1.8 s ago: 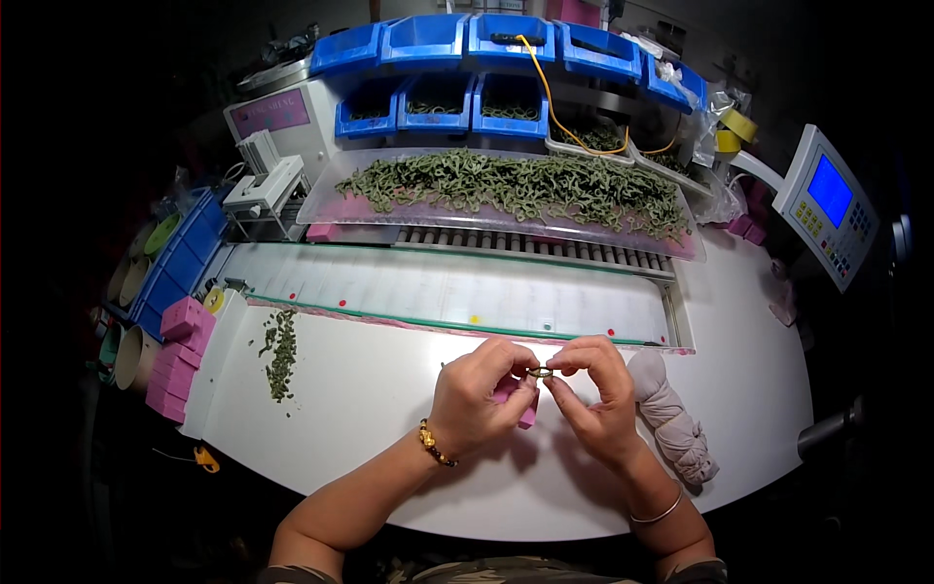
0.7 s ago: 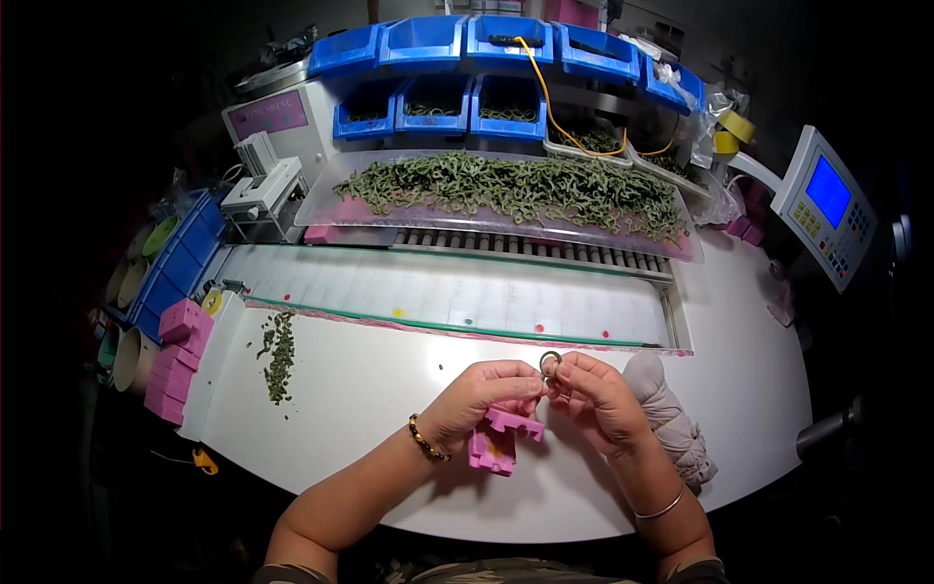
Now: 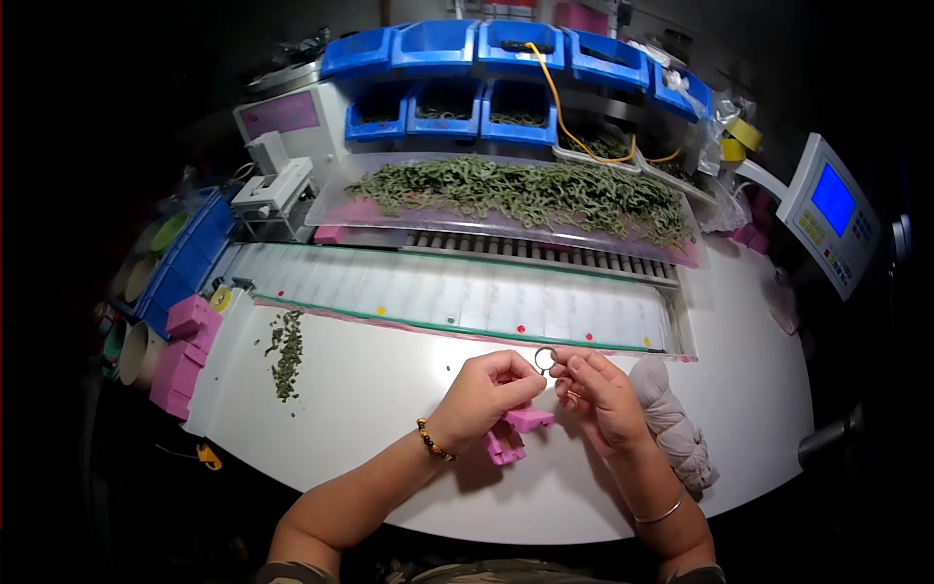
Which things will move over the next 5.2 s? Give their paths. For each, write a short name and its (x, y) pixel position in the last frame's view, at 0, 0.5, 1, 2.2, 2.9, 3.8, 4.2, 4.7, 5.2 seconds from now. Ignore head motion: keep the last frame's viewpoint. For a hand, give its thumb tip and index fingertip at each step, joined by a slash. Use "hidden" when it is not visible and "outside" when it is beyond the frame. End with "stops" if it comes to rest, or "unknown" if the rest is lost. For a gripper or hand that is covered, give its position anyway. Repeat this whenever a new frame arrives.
pink rubber mold with orange ring cavity: (515, 434) (216, 388) (218, 365) (515, 393) (530, 399) (525, 401) (530, 390) (501, 398) (485, 390)
gray cloth powder pouch: (671, 422) (671, 422) (671, 422) (671, 422) (653, 412) (608, 395) (578, 412) (561, 417) (579, 416)
left hand: (541, 383)/(535, 385) (201, 328)/(203, 336) (188, 310)/(194, 318) (494, 316)/(529, 350) (511, 355)/(541, 366) (509, 351)/(520, 353) (513, 368)/(523, 373) (473, 331)/(498, 350) (444, 345)/(471, 328)
right hand: (574, 362)/(555, 354) (589, 352)/(575, 348) (586, 372)/(578, 364) (542, 456)/(519, 431) (646, 433)/(653, 365) (633, 418)/(607, 376) (602, 444)/(567, 409) (586, 443)/(547, 414) (598, 461)/(556, 429)

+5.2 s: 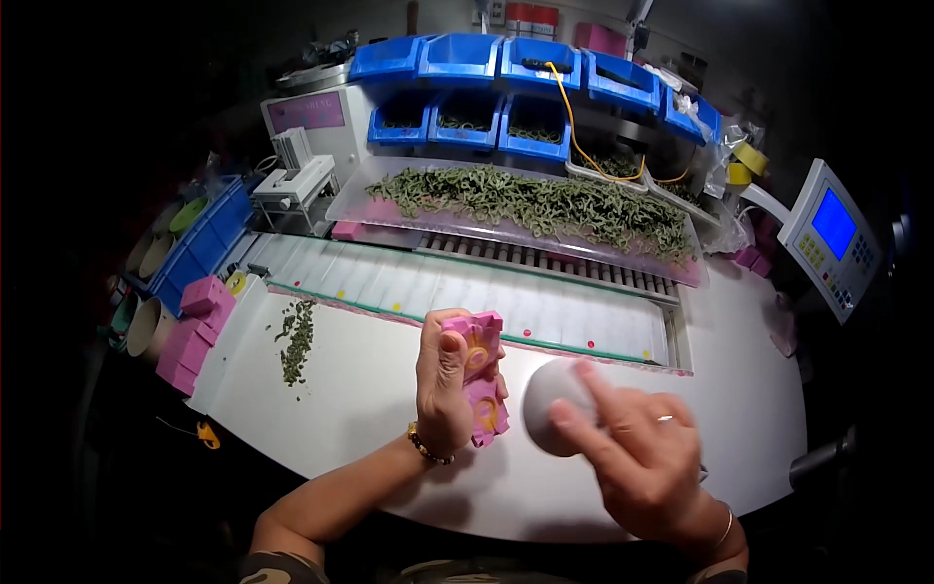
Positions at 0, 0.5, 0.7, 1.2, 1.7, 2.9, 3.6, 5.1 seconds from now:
pink rubber mold with orange ring cavity: (482, 378) (481, 372) (473, 378) (436, 323) (511, 362) (347, 269) hidden (280, 246)
gray cloth powder pouch: (569, 410) (550, 410) (541, 420) (591, 404) (673, 431) stops
left hand: (447, 332)/(473, 322) (432, 330)/(469, 313) (435, 333)/(463, 318) (394, 289)/(432, 291) (499, 341)/(502, 344) (355, 283)/(344, 273) (347, 239)/(342, 242) (565, 387)/(573, 366)
right hand: (585, 452)/(546, 415) (566, 450)/(532, 415) (563, 449)/(528, 417) (610, 431)/(582, 396) (614, 414)/(613, 362) (647, 385)/(648, 352) (699, 365)/(716, 340) (670, 373)/(696, 328)

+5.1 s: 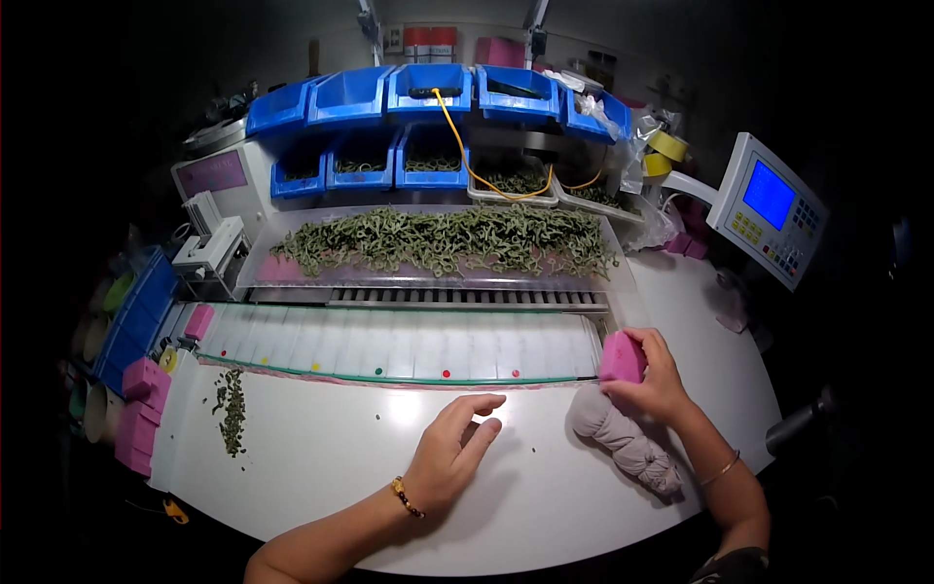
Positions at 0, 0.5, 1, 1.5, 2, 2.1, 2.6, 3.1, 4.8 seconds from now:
pink rubber mold with blue and yellow cavity: (622, 359) (472, 422) (470, 438) (467, 448) (461, 456) (461, 456) (464, 457) (465, 457) (476, 466)
dark green branched wax casting: hidden hidden hidden (456, 430) (458, 440) (456, 441) (458, 445) (459, 446) (522, 393)
left hand: (492, 425)/(497, 401) (469, 440)/(469, 410) (462, 444)/(471, 436) (438, 406)/(452, 421) (446, 416)/(458, 421) (445, 416)/(458, 420) (445, 412)/(459, 414) (446, 402)/(462, 411) (472, 450)/(470, 443)
right hand: (608, 385)/(630, 333) (485, 457)/(482, 407) (485, 450)/(480, 441) (501, 490)/(508, 487) (478, 444)/(465, 421) (478, 450)/(462, 428) (473, 448)/(470, 440) (473, 452)/(468, 441) (532, 389)/(536, 376)

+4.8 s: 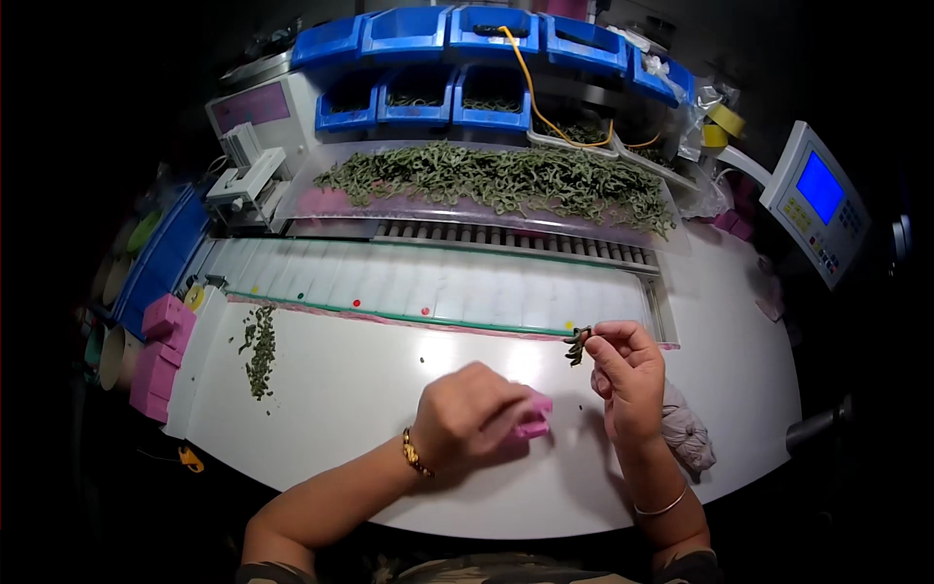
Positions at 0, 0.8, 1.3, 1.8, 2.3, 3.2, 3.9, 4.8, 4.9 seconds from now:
pink rubber mold with blue and yellow cavity: (530, 418) (516, 438) stops
dark green branched wax casting: (578, 345) (526, 391) (506, 388) (516, 401) (524, 398) (533, 367) (536, 365) hidden hidden
left hand: (525, 400)/(526, 393) (521, 385)/(523, 381) (522, 393)/(520, 392) (524, 399)/(529, 387) (523, 401)/(537, 382) (520, 395)/(519, 353) (519, 395)/(520, 355) (493, 367)/(492, 350) (494, 367)/(493, 350)
right hand: (592, 341)/(597, 328) (551, 376)/(544, 360) (538, 398)/(539, 386) (560, 386)/(558, 403) (545, 390)/(538, 394) (550, 379)/(553, 376) (555, 382)/(563, 372) (611, 130)/(610, 126) (609, 167)/(604, 158)

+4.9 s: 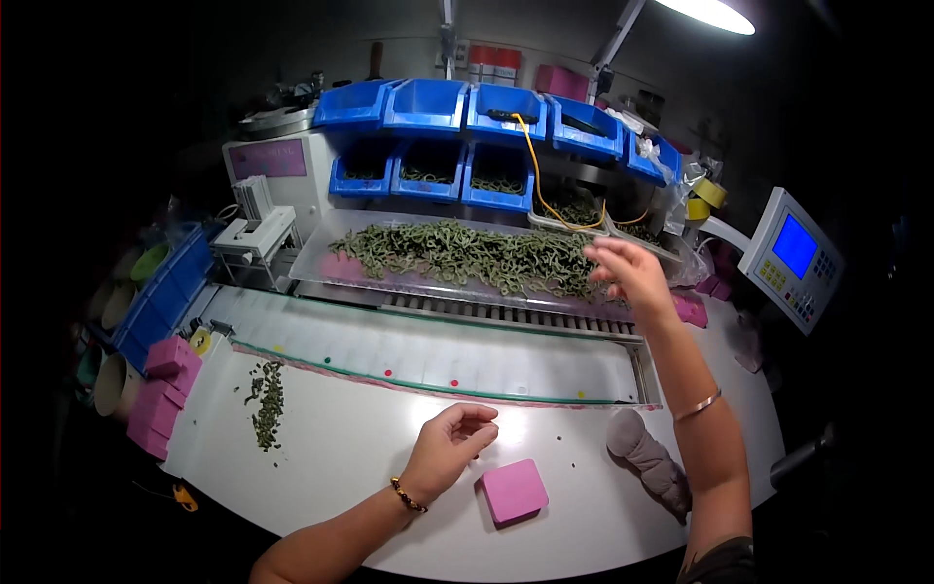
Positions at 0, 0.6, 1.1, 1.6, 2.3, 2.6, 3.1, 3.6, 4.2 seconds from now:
gray cloth powder pouch: (649, 463) (649, 463) (649, 463) (649, 463) (640, 443) (604, 482) (548, 509) (530, 467) (557, 466)
pink rubber mold with blue and yellow cavity: (512, 491) (521, 486) (513, 489) (516, 489) (518, 489) (508, 490) (511, 484) (517, 509) (519, 491)
left hand: (494, 431)/(492, 415) (527, 508)/(512, 478) (495, 449)/(493, 438) (512, 543)/(508, 448) (514, 543)/(496, 438) (506, 543)/(487, 441) (508, 536)/(494, 440) (513, 544)/(486, 433) (516, 543)/(484, 432)
right hand: (601, 251)/(596, 241) (560, 522)/(560, 479) (545, 544)/(535, 516) (550, 546)/(534, 524) (644, 467)/(644, 417) (619, 500)/(604, 470) (568, 533)/(541, 513) (550, 491)/(520, 468) (576, 483)/(544, 458)

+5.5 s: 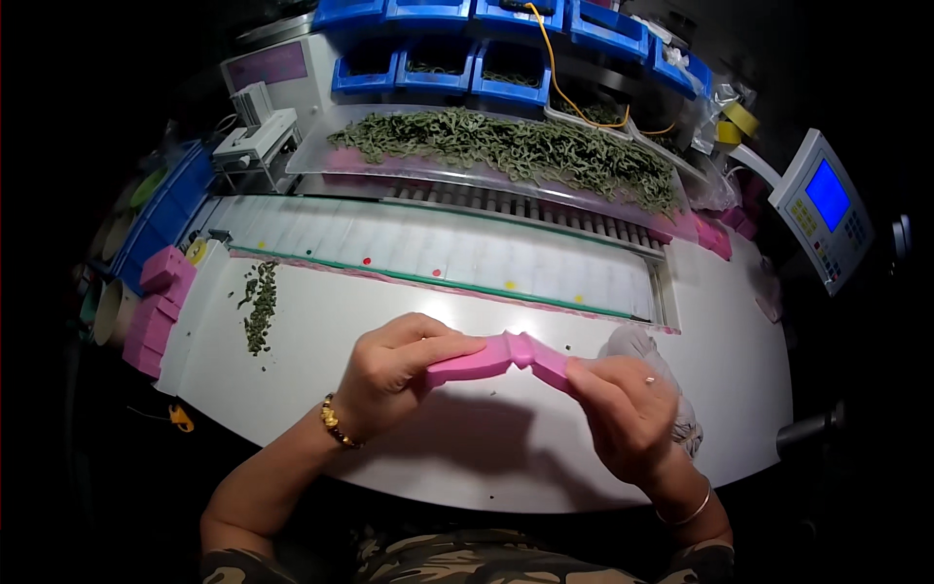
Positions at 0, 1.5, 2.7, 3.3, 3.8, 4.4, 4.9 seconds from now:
pink rubber mold with blue and yellow cavity: (504, 358) (525, 329) (540, 349) (550, 344) (544, 321) (545, 334) (556, 361)
left hand: (447, 366)/(477, 345) (511, 306)/(511, 296) (519, 359)/(521, 326) (527, 360)/(527, 330) (531, 360)/(516, 310) (546, 372)/(526, 328) (531, 357)/(543, 353)
right hand: (587, 387)/(575, 366) (544, 344)/(546, 303) (542, 372)/(549, 341) (554, 364)/(561, 332) (572, 325)/(555, 323) (552, 353)/(567, 296) (566, 365)/(578, 328)

